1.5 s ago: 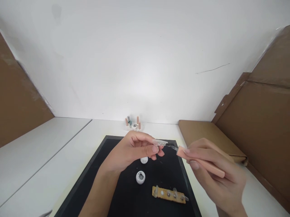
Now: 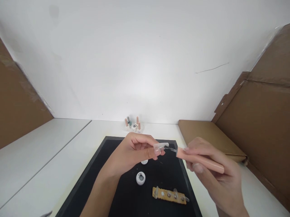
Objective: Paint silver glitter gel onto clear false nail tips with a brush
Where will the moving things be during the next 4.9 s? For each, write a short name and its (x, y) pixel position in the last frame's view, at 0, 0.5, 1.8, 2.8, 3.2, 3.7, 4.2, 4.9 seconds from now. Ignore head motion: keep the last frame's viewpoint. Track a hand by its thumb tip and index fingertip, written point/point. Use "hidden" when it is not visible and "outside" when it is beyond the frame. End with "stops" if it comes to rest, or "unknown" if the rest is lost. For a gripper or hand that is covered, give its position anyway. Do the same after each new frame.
peach-handled nail brush: (197, 160) (199, 158) (201, 159) (202, 163) (204, 166) (200, 164) (202, 162) (203, 167)
clear false nail tip on metal stand: (161, 146) (161, 147) (164, 152) (166, 151) (165, 148) (169, 150) (166, 151) (167, 149)
left hand: (163, 150)/(165, 154) (163, 151)/(164, 155) (166, 156)/(167, 161) (167, 156)/(169, 160) (167, 150)/(168, 155) (170, 152)/(171, 158) (169, 154)/(170, 159) (170, 151)/(169, 155)
right hand: (188, 159)/(183, 155) (187, 157)/(184, 153) (190, 151)/(187, 154) (189, 156)/(189, 155) (193, 157)/(187, 156) (189, 155)/(188, 154) (190, 154)/(189, 154) (190, 159)/(188, 159)

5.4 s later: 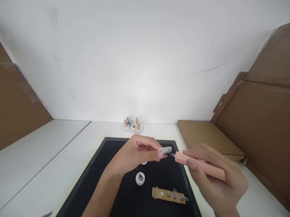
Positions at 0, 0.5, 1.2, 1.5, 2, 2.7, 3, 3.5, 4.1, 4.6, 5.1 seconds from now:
peach-handled nail brush: (197, 165) (198, 165) (199, 164) (203, 165) (201, 168) (201, 168) (201, 169) (199, 173) (203, 175) (198, 172) (190, 168)
clear false nail tip on metal stand: (165, 151) (161, 150) (151, 145) (151, 154) (132, 166) (133, 170) stops
small white jar of silver glitter gel: (140, 178) (140, 178) (140, 178) (140, 178) (140, 178) (140, 178) (140, 178) (142, 175) (151, 160) (150, 152) (156, 151)
left hand: (168, 154)/(165, 159) (164, 154)/(163, 157) (155, 147)/(156, 149) (152, 157)/(153, 159) (134, 168)/(133, 170) (130, 174)/(135, 168) (128, 188)/(139, 162) (139, 183)/(145, 159) (157, 175)/(159, 150) (144, 155)/(156, 140) (151, 141)/(161, 146)
right hand: (186, 155)/(185, 156) (186, 159)/(185, 156) (187, 155)/(186, 158) (190, 154)/(189, 160) (187, 158)/(188, 163) (188, 160)/(188, 164) (187, 159)/(186, 163) (186, 161)/(184, 167) (187, 163)/(185, 164) (186, 163)/(180, 166) (182, 162)/(176, 158)

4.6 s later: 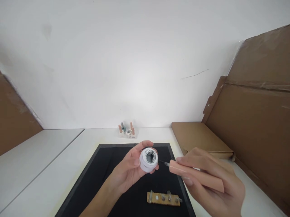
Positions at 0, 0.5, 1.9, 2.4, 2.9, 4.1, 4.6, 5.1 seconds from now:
peach-handled nail brush: (193, 174) (186, 171) (181, 165) (178, 166) (178, 168) (182, 172) (188, 169) (185, 163)
small white jar of silver glitter gel: (149, 159) (154, 157) (159, 161) (159, 163) (158, 162) (160, 165) (152, 160) (152, 158)
left hand: (142, 163)/(153, 146) (148, 148)/(158, 152) (154, 154)/(158, 156) (156, 166)/(157, 157) (153, 164)/(157, 154) (149, 166)/(164, 165) (147, 166)/(152, 155) (150, 166)/(151, 150)
right hand: (182, 166)/(177, 170) (178, 165)/(173, 163) (174, 161)/(170, 161) (170, 165)/(169, 165) (169, 165)/(169, 172) (172, 168)/(172, 177) (178, 162)/(179, 172) (178, 155)/(178, 166)

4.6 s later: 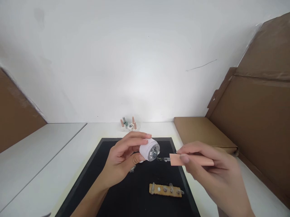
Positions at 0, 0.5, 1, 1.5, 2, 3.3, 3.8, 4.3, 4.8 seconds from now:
peach-handled nail brush: (188, 160) (186, 154) (182, 148) (178, 149) (178, 149) (179, 149) (176, 151) (182, 149) (192, 149)
left hand: (145, 155)/(149, 144) (148, 156)/(149, 139) (151, 154)/(151, 144) (155, 157)/(149, 145) (158, 160)/(149, 148) (156, 160)/(149, 144) (159, 162)/(151, 144) (155, 161)/(147, 144) (152, 160)/(146, 145)
right hand: (178, 152)/(179, 163) (179, 145)/(178, 157) (174, 146)/(175, 146) (172, 148)/(175, 150) (173, 150)/(177, 152) (176, 148)/(177, 149) (177, 147)/(172, 150) (180, 149)/(178, 148) (187, 146)/(188, 145)

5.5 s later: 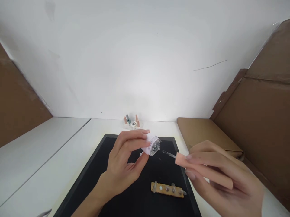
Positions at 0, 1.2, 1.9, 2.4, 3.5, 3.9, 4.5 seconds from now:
peach-handled nail brush: (199, 169) (200, 162) (194, 158) (194, 156) (199, 154) stops
small white jar of silver glitter gel: (151, 145) (157, 147) (153, 144) (137, 126) (157, 172) stops
left hand: (143, 150)/(152, 146) (156, 156)/(160, 140) (153, 154)/(155, 135) (140, 131)/(138, 123) (154, 179)/(155, 160) (141, 166)/(143, 159) (136, 173)/(137, 171)
right hand: (187, 165)/(187, 167) (189, 160)/(184, 158) (193, 161)/(185, 168) (192, 160)/(186, 166) (194, 156)/(186, 155) stops

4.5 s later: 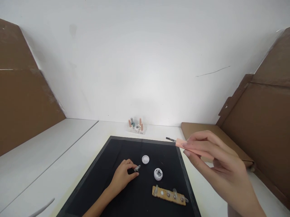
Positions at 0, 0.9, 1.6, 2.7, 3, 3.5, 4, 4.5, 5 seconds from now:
peach-handled nail brush: (191, 149) (204, 155) (186, 146) (188, 148) (193, 154) (189, 155) (190, 153) (189, 145) (187, 153)
clear false nail tip on metal stand: (137, 168) (165, 143) (155, 138) (158, 136) (158, 136) (159, 137) (162, 142) (157, 141) (161, 143)
left hand: (138, 173)/(139, 171) (163, 146)/(168, 148) (156, 147)/(162, 146) (157, 147)/(161, 147) (156, 145)/(160, 146) (156, 146)/(161, 146) (158, 148)/(165, 151) (156, 143)/(163, 143) (160, 145)/(168, 142)
right hand: (188, 151)/(179, 147) (202, 149)/(194, 151) (179, 146)/(176, 143) (180, 151)/(177, 146) (184, 157)/(181, 154) (179, 158)/(174, 154) (179, 156)/(175, 154) (181, 148)/(178, 149) (177, 152)/(173, 149)

